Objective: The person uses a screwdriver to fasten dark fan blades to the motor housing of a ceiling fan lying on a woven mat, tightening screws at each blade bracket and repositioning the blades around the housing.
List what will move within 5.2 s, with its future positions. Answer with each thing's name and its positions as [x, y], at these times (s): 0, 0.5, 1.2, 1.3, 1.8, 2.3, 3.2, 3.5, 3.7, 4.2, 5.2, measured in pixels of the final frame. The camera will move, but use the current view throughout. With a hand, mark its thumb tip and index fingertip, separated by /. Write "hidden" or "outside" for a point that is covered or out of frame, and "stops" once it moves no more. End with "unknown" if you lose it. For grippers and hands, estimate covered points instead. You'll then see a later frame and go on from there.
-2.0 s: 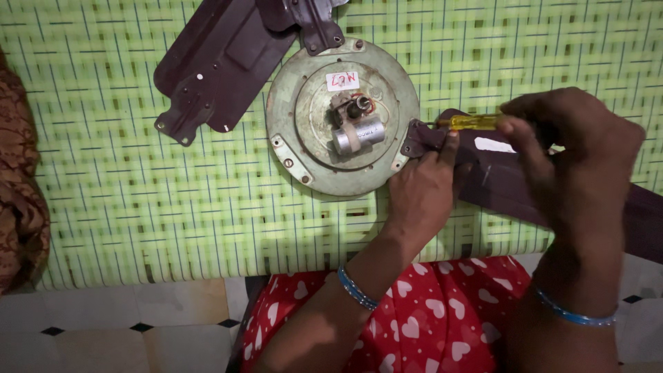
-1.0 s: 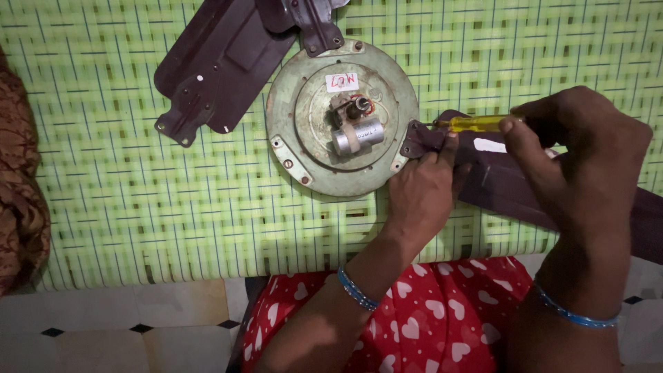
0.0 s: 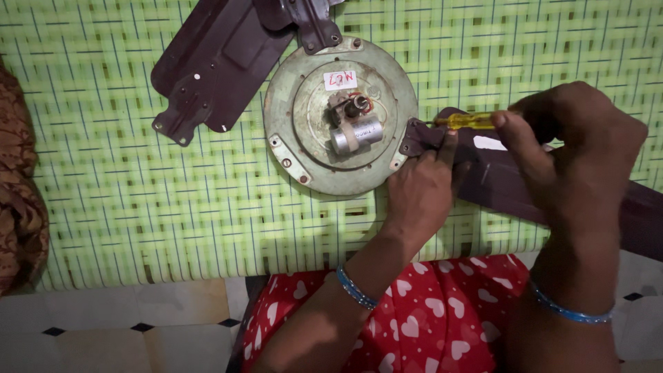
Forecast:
left hand: [467, 165]/[451, 131] [468, 167]/[452, 133] [465, 164]/[451, 131] [464, 164]/[452, 133] [466, 166]/[453, 131] [465, 167]/[453, 132] [465, 167]/[452, 132] [465, 166]/[452, 133] [463, 164]/[451, 129] [469, 168]/[453, 133] [445, 172]/[451, 131]
right hand: [500, 112]/[522, 115] [514, 130]/[526, 114] [487, 116]/[527, 134] [490, 114]/[525, 135] [511, 99]/[516, 114] [504, 126]/[518, 105] [505, 121]/[517, 110] [492, 116]/[508, 114] [495, 114]/[515, 105] [507, 125]/[517, 104] [504, 127]/[510, 104]

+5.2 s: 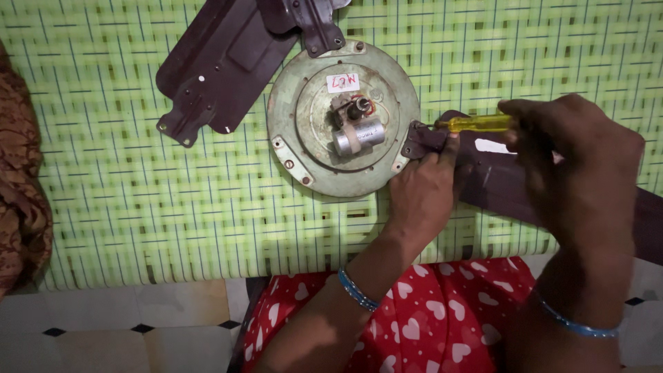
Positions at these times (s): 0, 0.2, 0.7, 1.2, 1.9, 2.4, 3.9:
left hand: [446, 174]/[452, 133] [453, 170]/[451, 136] [447, 169]/[450, 132] [468, 169]/[453, 135] [456, 168]/[453, 133] [445, 171]/[452, 134] [465, 167]/[453, 133]
right hand: [505, 129]/[510, 107] [490, 133]/[505, 118] [485, 117]/[502, 114] [503, 124]/[514, 108] [492, 107]/[505, 112] [510, 136]/[505, 115] [495, 112]/[522, 127]

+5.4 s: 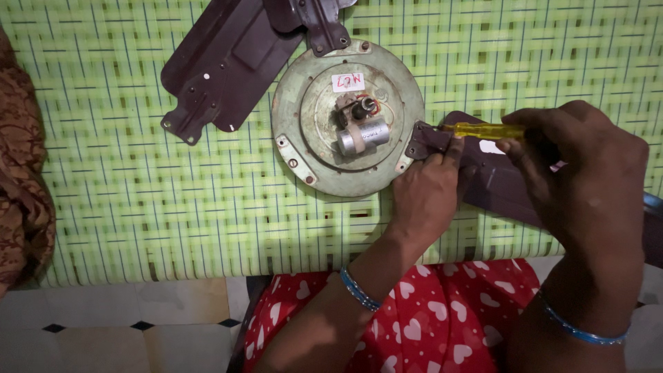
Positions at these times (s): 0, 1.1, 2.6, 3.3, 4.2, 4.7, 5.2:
yellow-handled screwdriver: [481, 131] [470, 124] [470, 132] [470, 128] [474, 126] [473, 128] [467, 128]
left hand: [465, 170]/[456, 138] [453, 177]/[455, 134] [458, 173]/[458, 138] [464, 172]/[455, 141] [451, 171]/[456, 137] [454, 172]/[459, 135] [468, 168]/[458, 135]
right hand: [501, 144]/[515, 118] [494, 129]/[498, 110] [496, 145]/[504, 125] [482, 130]/[507, 124] [491, 131]/[514, 122] [494, 121]/[509, 103] [487, 120]/[504, 122]

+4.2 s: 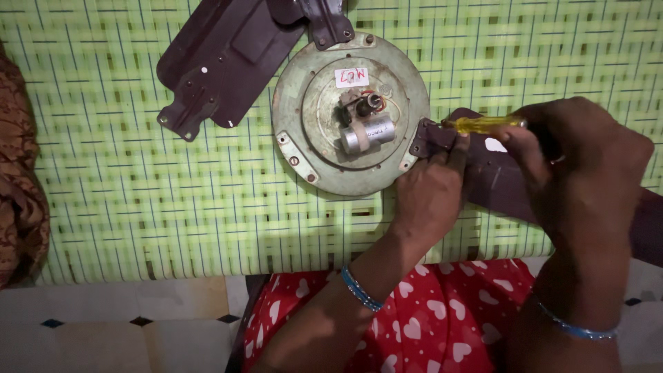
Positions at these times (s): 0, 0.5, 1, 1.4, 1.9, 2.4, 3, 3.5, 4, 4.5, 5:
yellow-handled screwdriver: [483, 124] [481, 126] [475, 127] [486, 122] [484, 122] [494, 116] [490, 120] [489, 121] [487, 122] [486, 123] [477, 124]
left hand: [456, 170]/[461, 135] [458, 171]/[465, 134] [474, 167]/[464, 133] [454, 168]/[462, 133] [471, 167]/[464, 135] [479, 169]/[464, 133] [467, 172]/[463, 135] [461, 170]/[463, 135] [453, 173]/[463, 136] [464, 169]/[462, 132] [456, 174]/[462, 136]
right hand: [500, 130]/[524, 121] [504, 120]/[520, 101] [496, 118]/[513, 121] [504, 121]/[517, 105] [514, 113]/[520, 108] [530, 114]/[528, 97] [523, 104]/[533, 99] [522, 119]/[528, 108] [518, 101]/[530, 109] [511, 121]/[534, 115] [501, 115]/[523, 111]

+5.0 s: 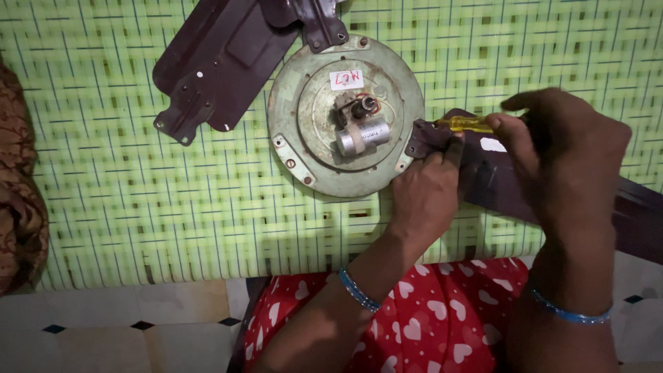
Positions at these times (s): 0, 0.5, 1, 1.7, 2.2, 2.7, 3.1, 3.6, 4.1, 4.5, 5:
yellow-handled screwdriver: [470, 124] [500, 113] [491, 114] [477, 118] [476, 116] [482, 120] [480, 118] [474, 120] [477, 122] [470, 121] [471, 120]
left hand: [452, 174]/[458, 136] [475, 172]/[459, 132] [474, 173]/[459, 135] [451, 169]/[459, 134] [448, 170]/[458, 131] [447, 169]/[460, 133] [446, 169]/[458, 130] [451, 170]/[457, 132] [451, 171]/[458, 134] [461, 167]/[460, 133] [450, 167]/[459, 133]
right hand: [494, 114]/[516, 110] [536, 108]/[545, 101] [525, 103]/[534, 98] [506, 116]/[514, 110] [477, 114]/[508, 104] [511, 119]/[514, 100] [514, 117]/[512, 95] [498, 108]/[515, 116] [506, 129]/[511, 104] [490, 123]/[503, 110] [484, 111]/[519, 130]

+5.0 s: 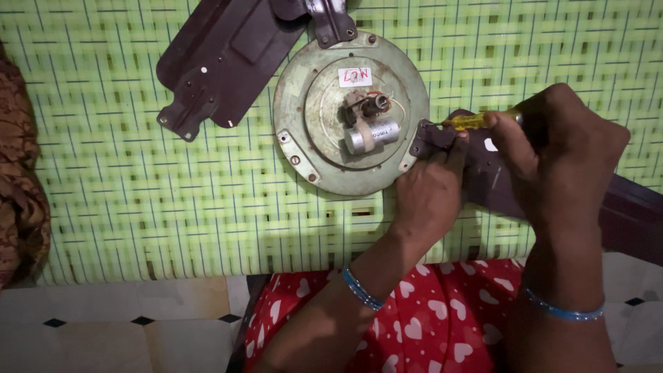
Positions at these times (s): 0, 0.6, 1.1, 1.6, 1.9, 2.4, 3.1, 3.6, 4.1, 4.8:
yellow-handled screwdriver: [474, 121] [478, 123] [493, 114] [479, 122] [481, 118] [488, 109] [492, 112] [485, 115] [478, 118] [491, 110]
left hand: [452, 168]/[462, 134] [450, 171]/[460, 134] [474, 171]/[463, 136] [451, 173]/[461, 134] [450, 170]/[461, 132] [475, 170]/[464, 138] [479, 172]/[465, 136] [477, 171]/[462, 139] [455, 173]/[459, 144] [446, 171]/[458, 139]
right hand: [488, 112]/[523, 132] [505, 100]/[533, 147] [519, 111]/[526, 96] [494, 122]/[509, 102] [501, 106]/[516, 100] [500, 110]/[500, 94] [520, 114]/[509, 84] [504, 115]/[500, 111] [487, 114]/[490, 107] [511, 98]/[513, 97]

